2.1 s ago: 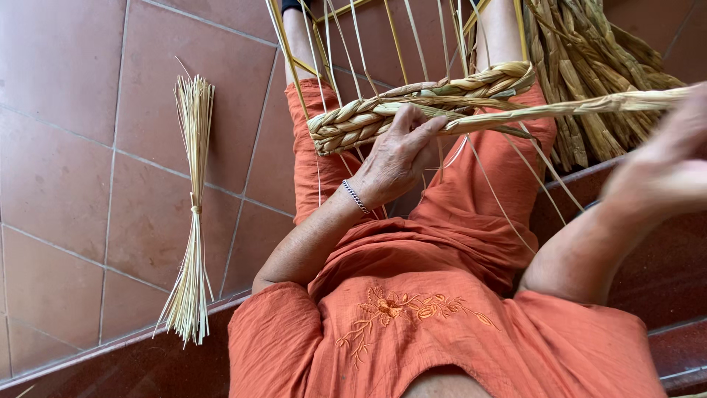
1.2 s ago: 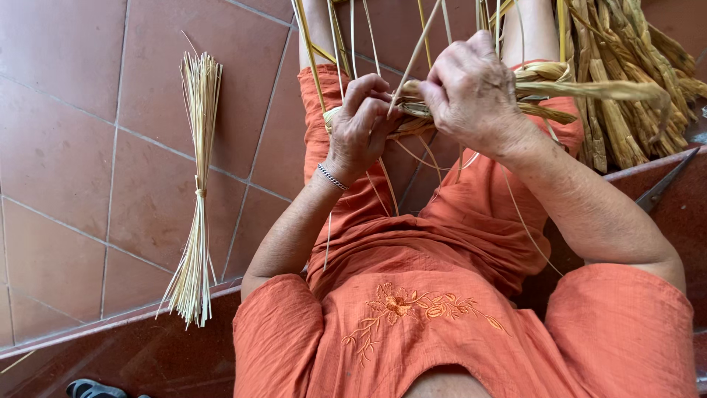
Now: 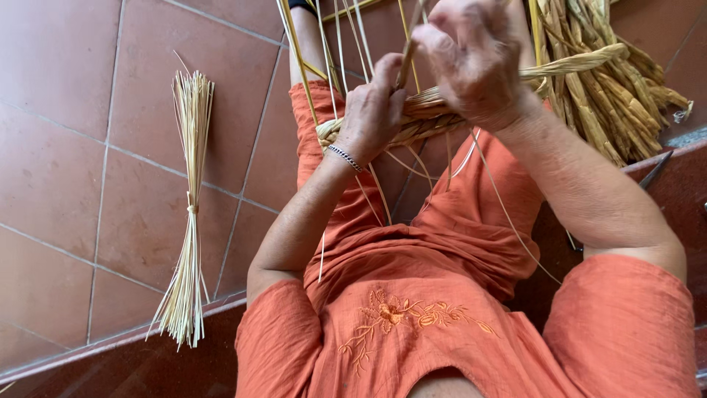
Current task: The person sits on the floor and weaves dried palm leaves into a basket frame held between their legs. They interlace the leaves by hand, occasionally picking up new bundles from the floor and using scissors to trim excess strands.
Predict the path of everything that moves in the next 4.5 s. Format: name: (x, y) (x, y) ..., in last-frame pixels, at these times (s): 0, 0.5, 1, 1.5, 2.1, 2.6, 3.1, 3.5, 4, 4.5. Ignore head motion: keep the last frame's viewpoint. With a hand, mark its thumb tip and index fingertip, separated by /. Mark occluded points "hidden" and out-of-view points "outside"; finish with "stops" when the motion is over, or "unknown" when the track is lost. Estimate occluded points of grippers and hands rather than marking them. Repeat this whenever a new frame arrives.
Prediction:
yellow wire basket frame with woven leaves: (420, 99) (426, 105) (430, 108) (433, 105) (428, 96) (433, 100) (437, 100) (435, 101) (430, 98) (437, 101)
left hand: (398, 90)/(396, 66) (413, 84)/(415, 88) (417, 95)/(409, 101) (429, 74)/(433, 71) (448, 94)/(424, 99) (432, 95)/(419, 91) (436, 62)/(429, 60) (424, 78)/(435, 67) (459, 95)/(434, 91) (413, 57)/(425, 50)
right hand: (425, 44)/(426, 38) (416, 45)/(415, 37) (505, 61)/(488, 88) (515, 99)/(528, 84) (502, 51)/(513, 47) (445, 88)/(483, 75) (482, 131)/(503, 108) (485, 101)/(485, 90) (483, 80)/(494, 70) (574, 84)/(582, 94)

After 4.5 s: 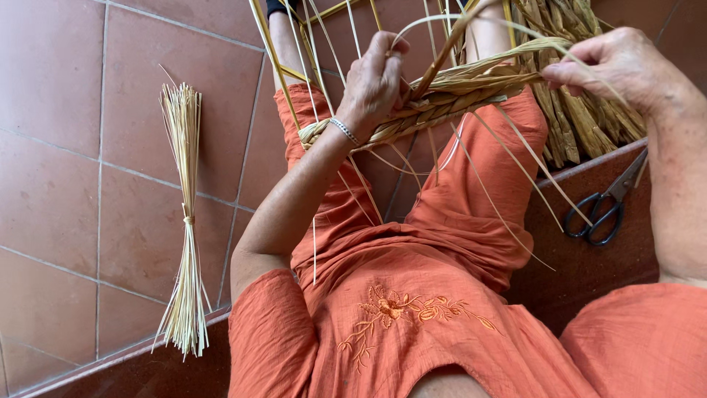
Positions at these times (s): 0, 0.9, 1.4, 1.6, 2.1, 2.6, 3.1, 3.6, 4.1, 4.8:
black-handled scissors: (608, 203) (608, 203) (608, 203) (608, 203) (608, 203) (608, 203) (608, 203) (600, 191) (662, 234) (487, 145)
left hand: (389, 56)/(400, 48) (410, 69)/(405, 65) (419, 68)/(427, 61) (421, 77)/(436, 61) (457, 83)/(431, 82) (432, 78)/(421, 73) (393, 12)/outside (384, 8)/outside (415, 112)/(422, 90) (410, 93)/(406, 92)
right hand: (553, 72)/(562, 81) (468, 92)/(466, 83) (476, 77)/(483, 76) (482, 64)/(487, 46) (470, 69)/(480, 67) (451, 79)/(492, 65) (635, 97)/(632, 101) (569, 206)/(595, 201) (640, 195)/(653, 188) (483, 161)/(483, 126)

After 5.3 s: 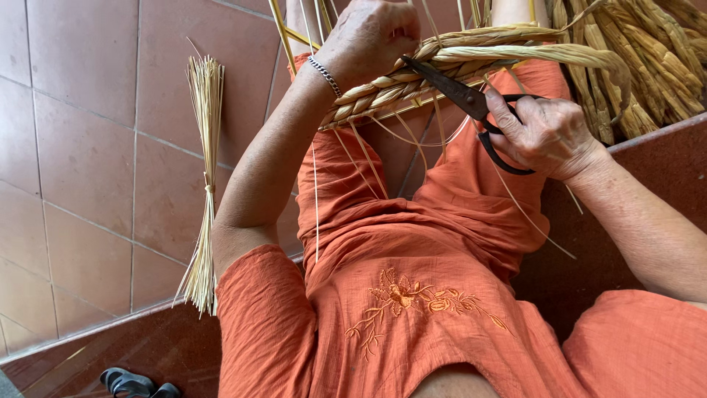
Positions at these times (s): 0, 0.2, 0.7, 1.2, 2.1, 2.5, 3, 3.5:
yellow wire basket frame with woven leaves: (418, 66) (413, 68) (429, 55) (431, 56) (415, 52) (406, 50) (399, 49) (400, 39)
black-handled scissors: (473, 104) (520, 117) (683, 211) outside stops
left hand: (414, 38)/(411, 36) (367, 27)/(366, 26) (417, 47)/(424, 35) outside (475, 14)/(465, 19) (464, 40)/(453, 30) (462, 12)/outside (478, 47)/(492, 6)
right hand: (491, 128)/(490, 90) (526, 148)/(548, 105) (655, 223)/(691, 218) (625, 120)/(646, 102) unknown

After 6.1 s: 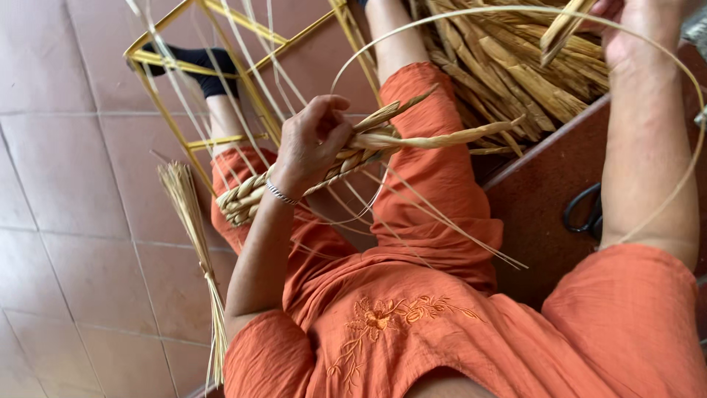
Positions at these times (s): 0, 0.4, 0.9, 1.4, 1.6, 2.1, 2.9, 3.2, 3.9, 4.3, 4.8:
yellow wire basket frame with woven leaves: (298, 127) (301, 132) (301, 139) (300, 144) (300, 144) (305, 141) (303, 134) (302, 135) (303, 140) (338, 134) (367, 110)
thick dried palm leaf: (566, 24) (416, 66) (388, 102) (461, 86) (463, 87) (440, 85) (373, 50) (372, 51) (409, 53) (427, 31) (427, 31)
left hand: (344, 123)/(342, 106) (350, 136)/(339, 129) (357, 132)/(345, 126) (350, 154)/(344, 145) (358, 155)/(348, 146) (359, 109)/(334, 74) (371, 105)/(356, 83) (393, 107)/(381, 116) (373, 119)/(380, 113) (148, 195)/(143, 187) (219, 263)/(174, 266)
right hand: outside (427, 56)/(448, 35) (381, 112)/(398, 100) (368, 130)/(390, 118) (364, 125)/(386, 112) (402, 161)/(418, 132) (398, 90)/(397, 90) (388, 81)/(372, 65) (472, 62)/(452, 76) (560, 37)/(535, 57) (532, 81)/(513, 86)

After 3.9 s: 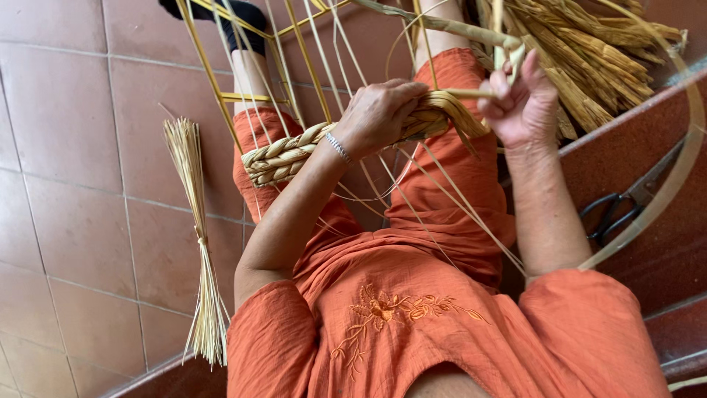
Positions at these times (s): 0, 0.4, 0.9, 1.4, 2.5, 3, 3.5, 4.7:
yellow wire basket frame with woven leaves: (329, 111) (363, 111) (400, 88) (366, 98) (344, 116) (344, 116) (346, 113) (331, 90)
tied bundle of thin pale strips: (202, 240) (202, 240) (192, 244) (186, 214) (200, 212) (203, 204) (267, 112) (267, 112)
thick dried palm leaf: (464, 31) (484, 11) (484, 11) (484, 11) (484, 11) (484, 11) hidden (555, 62)
single thin pale strip: hidden hidden hidden hidden (297, 54) (311, 91) (325, 129) (616, 183)
left hand: (421, 91)/(428, 86) (166, 140)/(162, 130) (218, 227)/(171, 224) (198, 197)/(203, 199) (219, 201)/(226, 194) (185, 177)/(148, 170) (323, 138)/(333, 127) (485, 101)/(508, 76)
right hand: (530, 47)/(506, 60) (615, 38)/(586, 55) (584, 77)/(562, 80) (378, 125)/(382, 124) outside unknown

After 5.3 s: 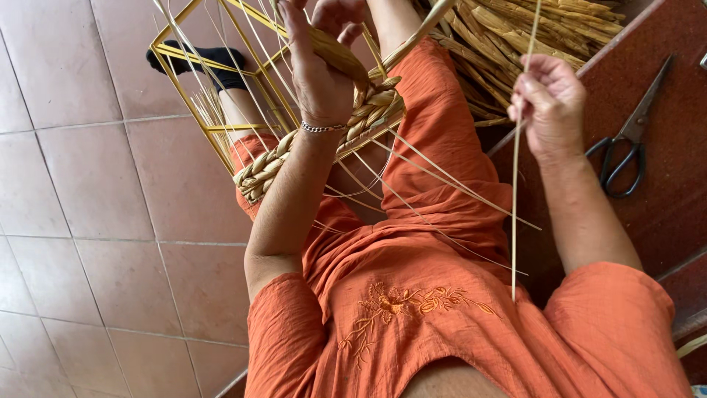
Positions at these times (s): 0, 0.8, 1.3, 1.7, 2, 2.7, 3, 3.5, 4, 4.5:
thick dried palm leaf: (425, 28) (425, 28) (420, 17) (434, 16) (410, 42) (343, 118) (365, 215) (350, 206) (364, 214) (395, 214)
single thin pale strip: (521, 111) (444, 135) (448, 167) (442, 165) (439, 162) (440, 146) hidden hidden hidden hidden
left hand: (288, 9)/outside (321, 14)/outside (400, 9)/(399, 6) (405, 56)/(406, 36) (389, 27)/(388, 11) (366, 96)/(376, 95) (380, 124)/(379, 101) (356, 43)/(325, 26) (349, 82)/(336, 63) (315, 125)/(323, 94)
right hand: (519, 78)/(522, 66) (449, 99)/(450, 92) (410, 100)/(400, 95) (409, 104)/(394, 92) (404, 104)/(394, 95) (398, 64)/(397, 65) (391, 50)/(392, 55) (380, 56)/(369, 63) (376, 63)/(373, 67) (374, 63)/(378, 42)

